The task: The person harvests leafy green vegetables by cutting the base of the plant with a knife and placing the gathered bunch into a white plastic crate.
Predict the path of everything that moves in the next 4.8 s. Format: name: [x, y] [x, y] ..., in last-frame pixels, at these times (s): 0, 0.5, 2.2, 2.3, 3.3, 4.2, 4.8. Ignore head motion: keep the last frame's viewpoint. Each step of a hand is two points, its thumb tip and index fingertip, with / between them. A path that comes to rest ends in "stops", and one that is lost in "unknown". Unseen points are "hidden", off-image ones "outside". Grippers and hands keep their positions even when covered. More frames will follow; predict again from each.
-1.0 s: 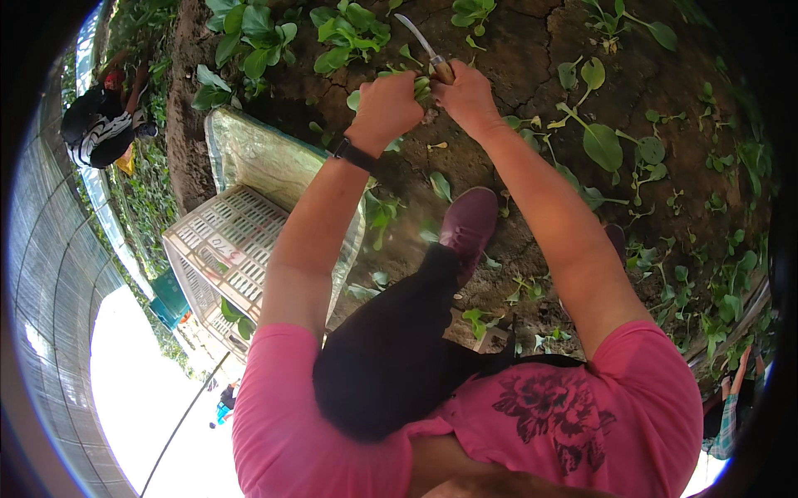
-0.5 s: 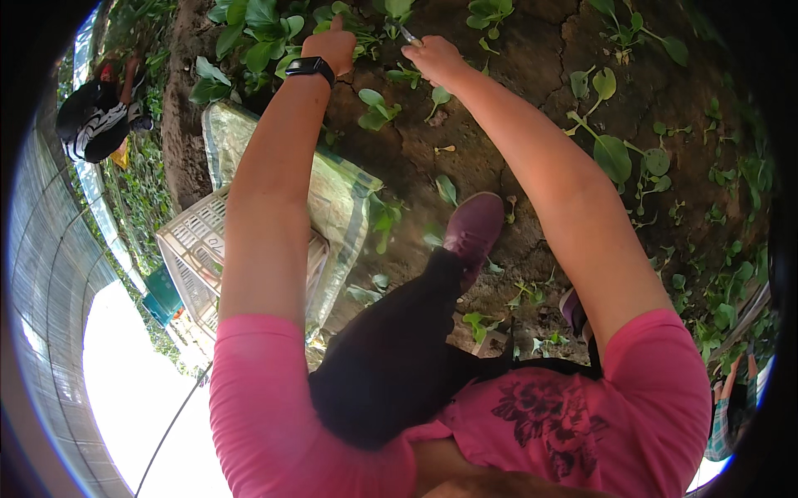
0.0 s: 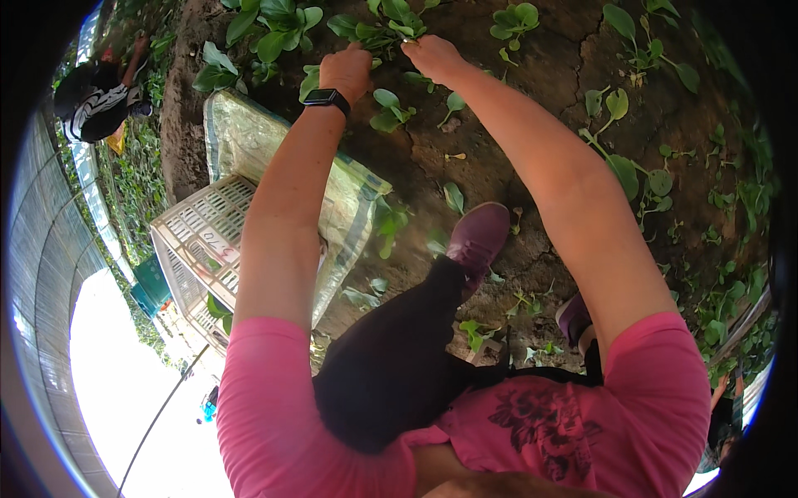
curved knife with wooden handle: [407, 41] [410, 49] [443, 143] [420, 161] [271, 282] [523, 239] hidden
bunch of leafy greens: [359, 50] [355, 61] [402, 200] [393, 206] [203, 339] [230, 241] [230, 259]
left hand: [362, 74]/[361, 66] [362, 78]/[364, 70] [405, 180]/[409, 160] [394, 182]/[400, 167] [179, 334]/[176, 326] [271, 241]/[249, 216] [214, 262]/[200, 251]
right hand: [400, 49]/[409, 59] [406, 56]/[417, 67] [420, 191]/[425, 165] [410, 205]/[416, 177] [301, 311]/[309, 281] [539, 279]/[537, 278] [543, 301]/[542, 295]

